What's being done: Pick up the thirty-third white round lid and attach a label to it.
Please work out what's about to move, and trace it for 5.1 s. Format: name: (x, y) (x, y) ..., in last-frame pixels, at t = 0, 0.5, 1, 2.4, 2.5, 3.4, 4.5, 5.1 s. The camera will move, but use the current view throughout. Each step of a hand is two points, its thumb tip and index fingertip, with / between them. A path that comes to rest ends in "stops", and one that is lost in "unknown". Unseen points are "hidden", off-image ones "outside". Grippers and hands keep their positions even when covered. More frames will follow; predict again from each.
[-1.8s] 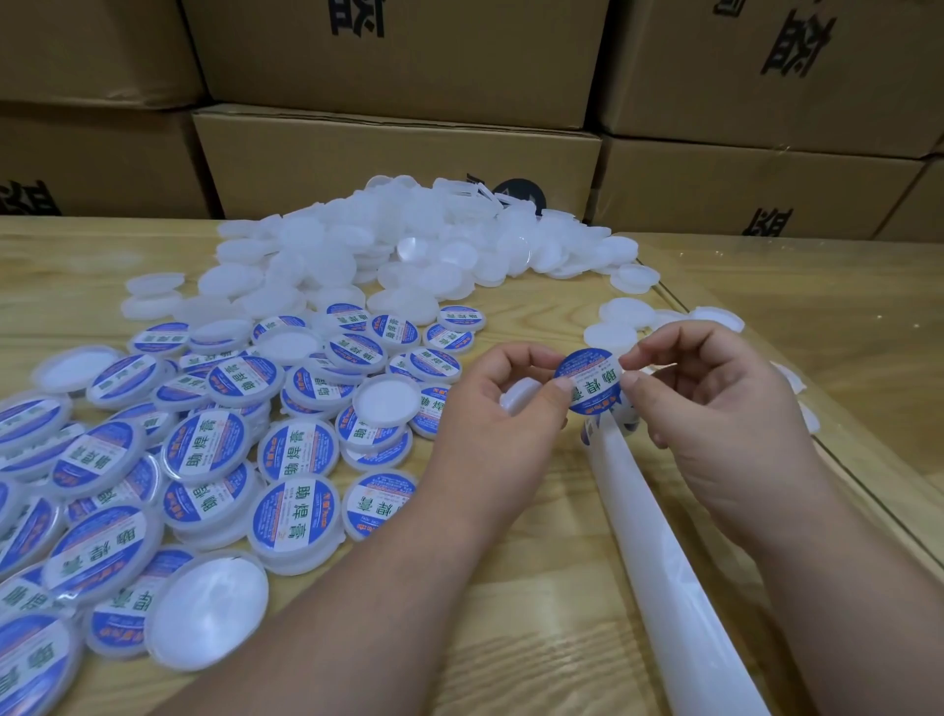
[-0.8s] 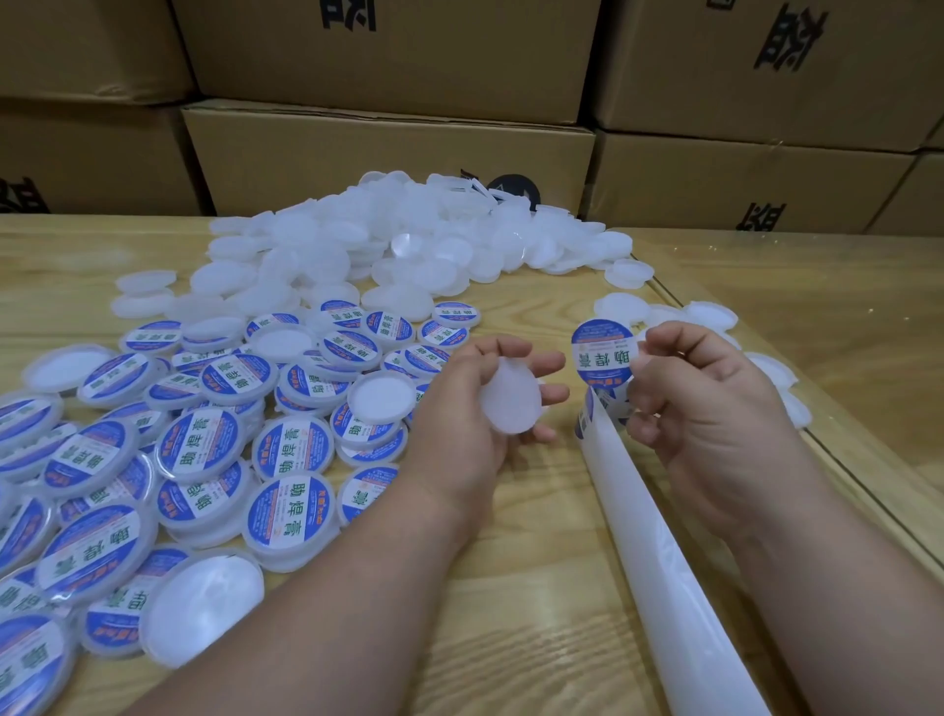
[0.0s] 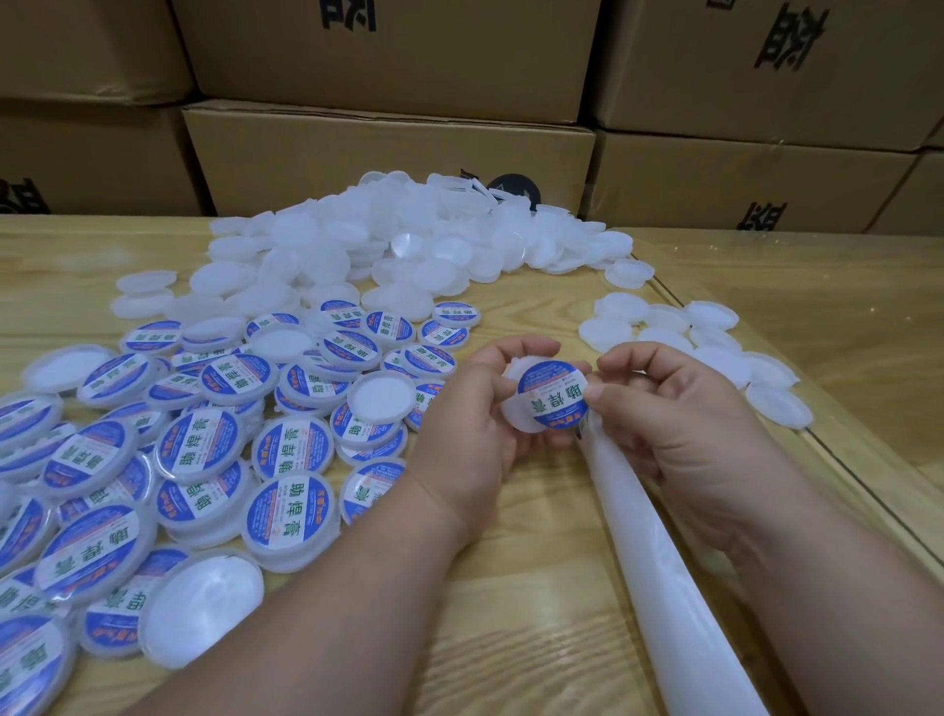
white round lid: (531, 394) (545, 398) (548, 400) (531, 378) (537, 378) (371, 377) (377, 390) (377, 390)
white round lid: hidden hidden hidden hidden hidden (522, 395) (563, 425) (540, 401)
round blue label: (553, 394) (552, 398) (552, 400) (532, 378) (537, 378) (371, 374) (377, 388) (377, 388)
label roll with white backing strip: (597, 425) (597, 425) (597, 425) (619, 391) (618, 390) (614, 384) (622, 383) (622, 376)
left hand: (517, 390)/(558, 357) (528, 399)/(566, 359) (533, 401)/(576, 362) (498, 311)/(551, 357) (505, 313)/(552, 375) (386, 328)/(438, 315) (580, 424)/(573, 371) (587, 406)/(578, 386)
right hand: (580, 388)/(602, 370) (585, 386)/(599, 379) (585, 388)/(604, 381) (656, 379)/(647, 363) (657, 378)/(648, 362) (645, 386)/(629, 386) (599, 416)/(590, 430) (583, 418)/(585, 435)

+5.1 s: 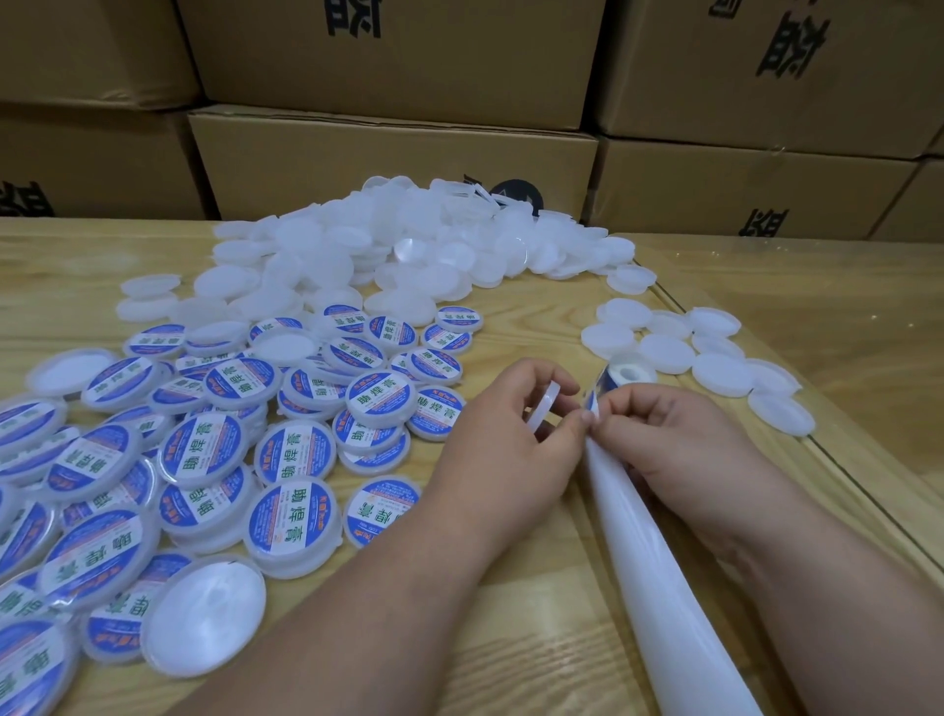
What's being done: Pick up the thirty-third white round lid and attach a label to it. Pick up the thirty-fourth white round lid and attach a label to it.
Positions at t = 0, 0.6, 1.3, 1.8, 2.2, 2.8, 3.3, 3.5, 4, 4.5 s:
white round lid: (543, 407) (512, 391) (502, 385) (518, 399) (527, 387) (543, 396) (543, 395) (540, 394) (519, 381) (489, 355)
round blue label: (593, 404) (555, 402) (562, 391) (589, 360) (589, 353) (549, 394) (546, 395) (543, 394) (519, 381) (489, 355)
left hand: (590, 413)/(581, 393) (529, 399)/(552, 370) (518, 394)/(548, 371) (512, 365)/(556, 373) (497, 336)/(547, 338) (533, 390)/(565, 355) (541, 393)/(570, 351) (539, 418)/(569, 354) (563, 369)/(564, 342) (528, 345)/(544, 328)
right hand: (586, 425)/(587, 442) (623, 421)/(616, 402) (597, 410)/(584, 396) (619, 376)/(619, 364) (623, 370)/(627, 351) (583, 392)/(606, 365) (582, 389)/(609, 371) (587, 390)/(610, 372) (636, 362)/(639, 369) (642, 367)/(640, 369)

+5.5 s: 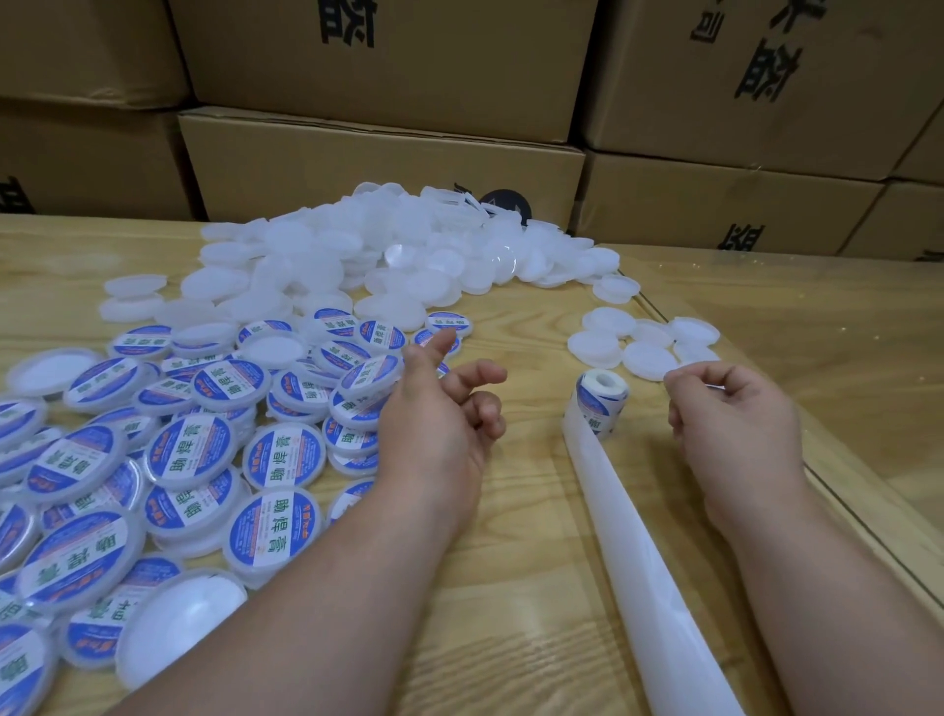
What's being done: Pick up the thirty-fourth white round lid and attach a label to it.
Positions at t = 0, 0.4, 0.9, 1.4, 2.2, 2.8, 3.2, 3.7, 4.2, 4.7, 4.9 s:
white round lid: (370, 378) (389, 379) stops
white round lid: hidden hidden hidden (513, 374) (507, 380) (553, 423) (562, 428) (515, 385) (562, 406) (567, 423) (569, 424)
round blue label: (370, 375) (389, 377) stops
round blue label: hidden hidden hidden hidden (585, 415) (609, 421) (601, 420) stops
label roll with white backing strip: (599, 400) (599, 400) (599, 400) (605, 396) (602, 399) (636, 379) (645, 380) stops
white round lid: hidden hidden hidden (565, 368) (586, 371) stops
left hand: (415, 341)/(458, 329) (574, 418)/(591, 360) (567, 419)/(579, 356) (584, 440)/(604, 388) (546, 419)/(541, 364) (553, 420)/(555, 367) (574, 430)/(568, 374) (523, 386)/(518, 374) (577, 405)/(565, 379) (613, 430)/(604, 382) (606, 431)/(606, 394)
right hand: (674, 375)/(670, 378) (699, 371)/(751, 353) (633, 317)/(660, 306) (604, 304)/(579, 315) (577, 442)/(587, 451) (623, 455)/(568, 379) (618, 447)/(578, 432) (614, 438)/(604, 450) (609, 440)/(608, 453) (603, 435)/(592, 446) (603, 437)/(590, 443)

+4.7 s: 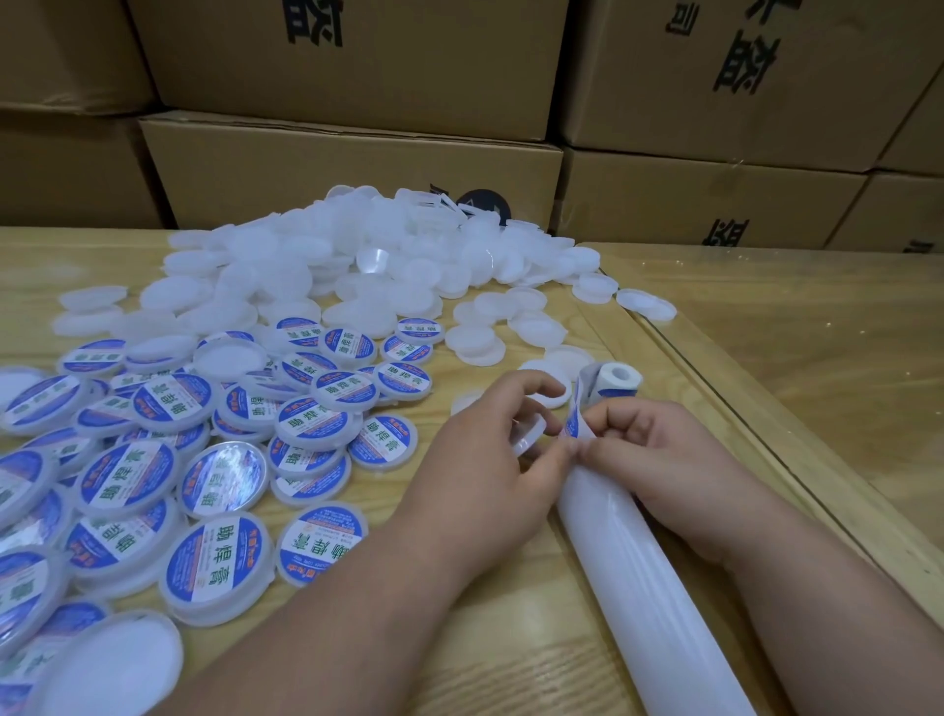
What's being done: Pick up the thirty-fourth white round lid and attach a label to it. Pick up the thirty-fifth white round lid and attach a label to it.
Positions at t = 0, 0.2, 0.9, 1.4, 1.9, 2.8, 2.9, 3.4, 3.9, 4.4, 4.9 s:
white round lid: (528, 435) (530, 437) (521, 433) (488, 410) (478, 407) (503, 403) (502, 407) (523, 419) (526, 420) (518, 409) (504, 399)
round blue label: (572, 422) (569, 426) (551, 411) (539, 401) (543, 398) (559, 379) (541, 402) (528, 416) (528, 419) (521, 409) (504, 399)
left hand: (580, 440)/(569, 390) (573, 442)/(572, 403) (562, 431)/(572, 416) (508, 405)/(530, 390) (506, 402)/(531, 380) (475, 357)/(525, 362) (475, 360)/(528, 368) (515, 419)/(555, 384) (522, 414)/(560, 384) (526, 435)/(553, 379) (547, 381)/(555, 376)
right hand: (570, 445)/(560, 456) (569, 448)/(556, 455) (567, 456)/(546, 445) (609, 450)/(579, 394) (590, 419)/(575, 401) (577, 393)/(622, 354) (575, 409)/(608, 353) (557, 418)/(592, 364) (557, 423)/(588, 370) (565, 418)/(581, 373) (658, 371)/(659, 356)

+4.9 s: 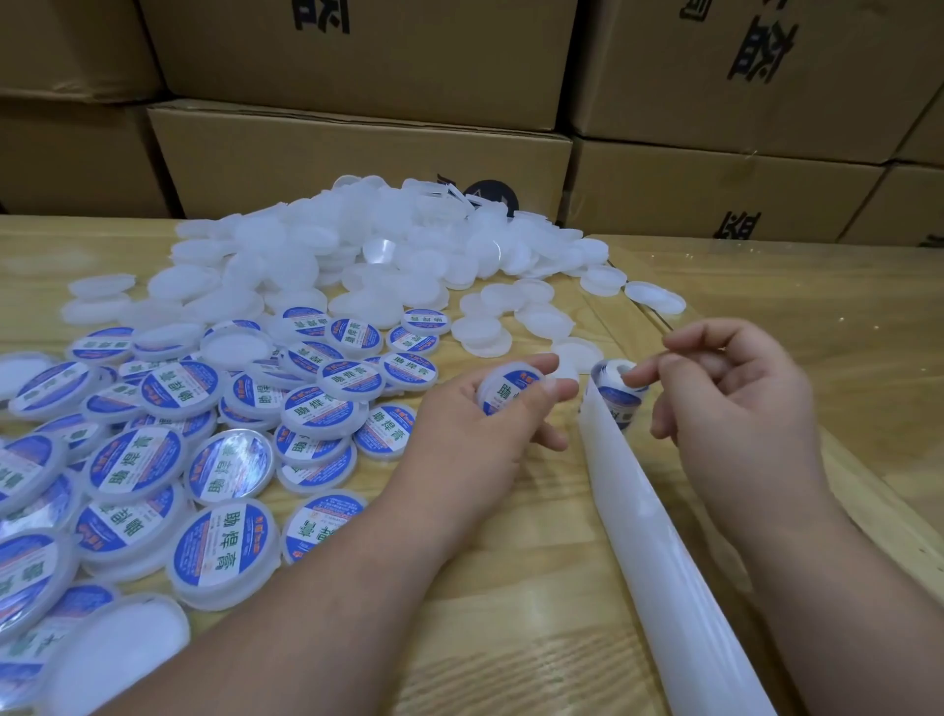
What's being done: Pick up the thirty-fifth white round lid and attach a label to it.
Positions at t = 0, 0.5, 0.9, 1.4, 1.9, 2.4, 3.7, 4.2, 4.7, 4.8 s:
white round lid: (510, 390) (477, 352) (365, 353) (418, 385) stops
white round lid: (480, 398) (480, 398) (480, 398) (480, 398) (480, 398) (528, 432) (597, 507) (526, 413) stops
round blue label: (510, 390) (477, 352) (366, 353) (418, 384) stops
round blue label: hidden hidden hidden hidden hidden hidden hidden (599, 406) (567, 393) (560, 390)
label roll with white backing strip: (617, 391) (612, 387) (602, 385) (604, 385) (612, 383) (613, 380) (666, 373) (666, 374) (655, 377) (655, 377)
left hand: (554, 371)/(562, 366) (522, 360)/(536, 366) (391, 328)/(443, 347) (517, 376)/(517, 331) (577, 467)/(597, 416) (555, 443)/(544, 441) (617, 511)/(645, 513) (560, 409)/(572, 395) (575, 416)/(572, 404) (564, 413)/(570, 405)
right hand: (668, 362)/(669, 346) (652, 386)/(643, 365) (650, 388)/(638, 361) (645, 380)/(631, 364) (641, 371)/(623, 375) (593, 385)/(610, 411) (623, 388)/(632, 441) (605, 404)/(610, 439) (570, 433)/(569, 450) (569, 437)/(574, 456)

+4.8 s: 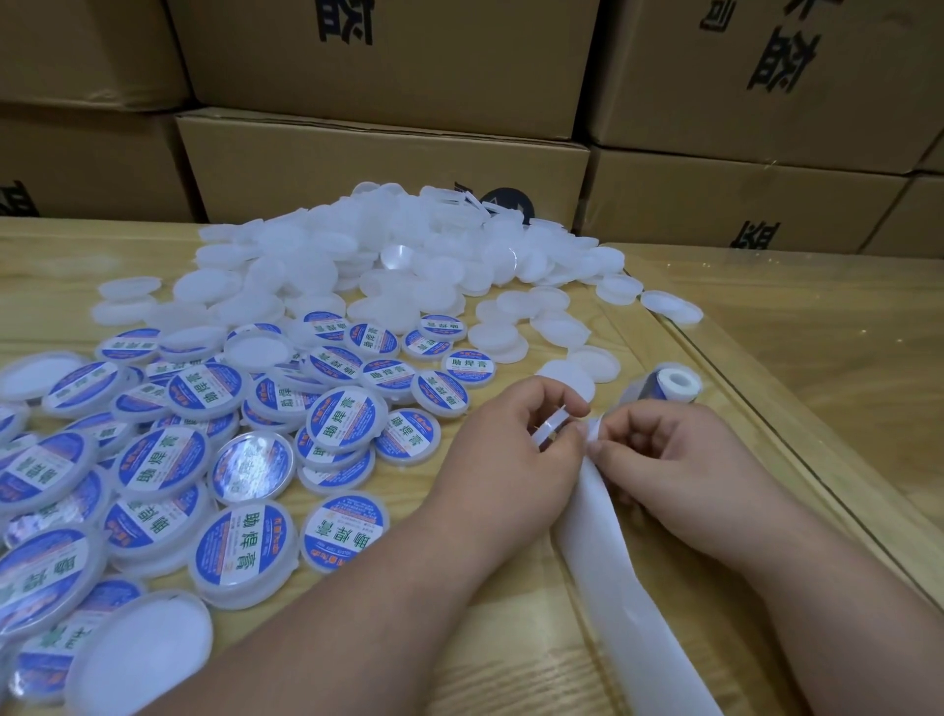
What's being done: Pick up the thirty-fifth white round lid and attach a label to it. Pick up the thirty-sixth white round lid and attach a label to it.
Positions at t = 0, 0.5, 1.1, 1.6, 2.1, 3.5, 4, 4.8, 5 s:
white round lid: (550, 427) (485, 389) (515, 399) (509, 395) (521, 427) (551, 409) (501, 379) (362, 368) (352, 373)
round blue label: (579, 399) (543, 383) (581, 412) (579, 408) (602, 367) (552, 409) (501, 379) (362, 368) (352, 372)
label roll with white backing strip: (676, 388) (648, 388) hidden hidden hidden (646, 398) (648, 404) (640, 396) (649, 397)
left hand: (582, 422)/(589, 415) (511, 392)/(535, 371) (547, 398)/(575, 394) (543, 393)/(574, 397) (505, 387)/(543, 353) (564, 383)/(577, 373) (541, 359)/(528, 335) (384, 337)/(436, 352) (496, 344)/(497, 338)
right hand: (586, 446)/(592, 465) (629, 421)/(647, 441) (613, 415)/(610, 407) (605, 429)/(608, 410) (622, 386)/(629, 376) (587, 407)/(605, 376) (670, 375)/(659, 374) (651, 386)/(639, 377) (654, 386)/(647, 405)

